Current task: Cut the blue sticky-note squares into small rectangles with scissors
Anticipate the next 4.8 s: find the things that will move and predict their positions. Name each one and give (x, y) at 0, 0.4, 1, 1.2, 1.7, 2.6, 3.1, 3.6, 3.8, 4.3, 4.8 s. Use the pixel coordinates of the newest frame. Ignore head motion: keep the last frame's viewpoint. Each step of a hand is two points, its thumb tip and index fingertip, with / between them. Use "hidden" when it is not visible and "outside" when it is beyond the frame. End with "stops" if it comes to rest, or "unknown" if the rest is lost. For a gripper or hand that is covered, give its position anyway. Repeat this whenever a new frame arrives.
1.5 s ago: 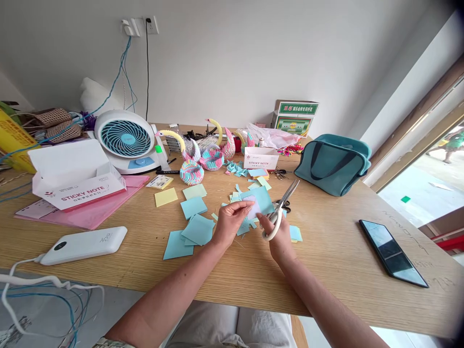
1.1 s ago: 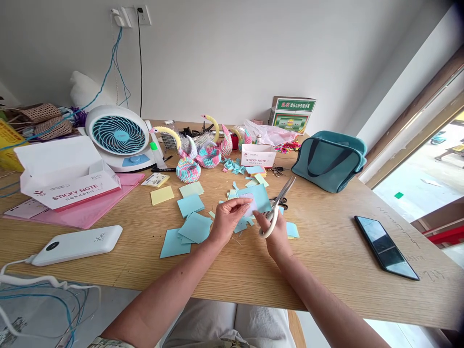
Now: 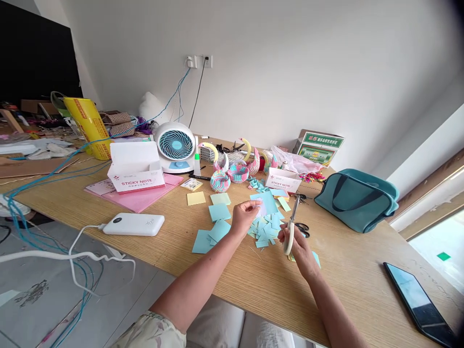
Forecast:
white-handled scissors: (291, 224) (286, 223) (280, 234) (277, 237) (287, 237) (281, 236) (277, 239) (273, 240) stops
blue sticky note with small lilac template: (263, 204) (262, 205) (264, 208) (264, 208) (264, 206) (263, 203) (257, 198) (257, 197) (256, 196) (260, 200) (262, 201)
left hand: (261, 207)/(262, 203) (262, 208)/(261, 204) (264, 211)/(263, 207) (262, 210)/(262, 207) (262, 208)/(262, 205) (261, 206)/(260, 203) (256, 201)/(254, 197) (255, 201)/(254, 197) (255, 199)/(253, 195) (257, 203)/(257, 199) (260, 205)/(260, 200)
right hand: (284, 229)/(279, 230) (282, 227)/(276, 230) (279, 240)/(280, 246) (277, 243)/(278, 246) (282, 240)/(281, 242) (276, 238)/(273, 245) (272, 240)/(273, 252) (268, 242)/(271, 256) stops

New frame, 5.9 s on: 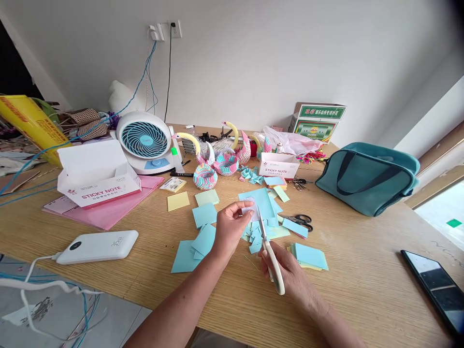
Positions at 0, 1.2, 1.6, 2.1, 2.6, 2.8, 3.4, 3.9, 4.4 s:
right hand: (260, 248)/(262, 264) (260, 248)/(270, 260) stops

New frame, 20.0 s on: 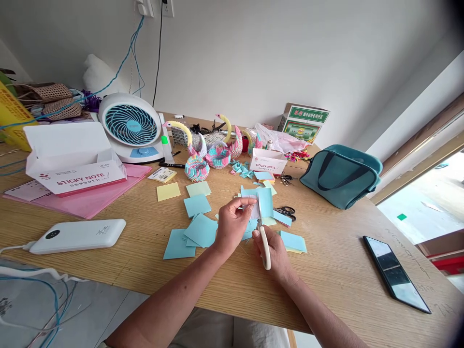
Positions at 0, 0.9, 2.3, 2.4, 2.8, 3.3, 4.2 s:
left hand: (252, 205)/(256, 202) (253, 207)/(257, 200) (256, 209)/(259, 201) (256, 209)/(260, 201) (257, 209)/(259, 200) (258, 211)/(262, 202) (259, 212)/(263, 205)

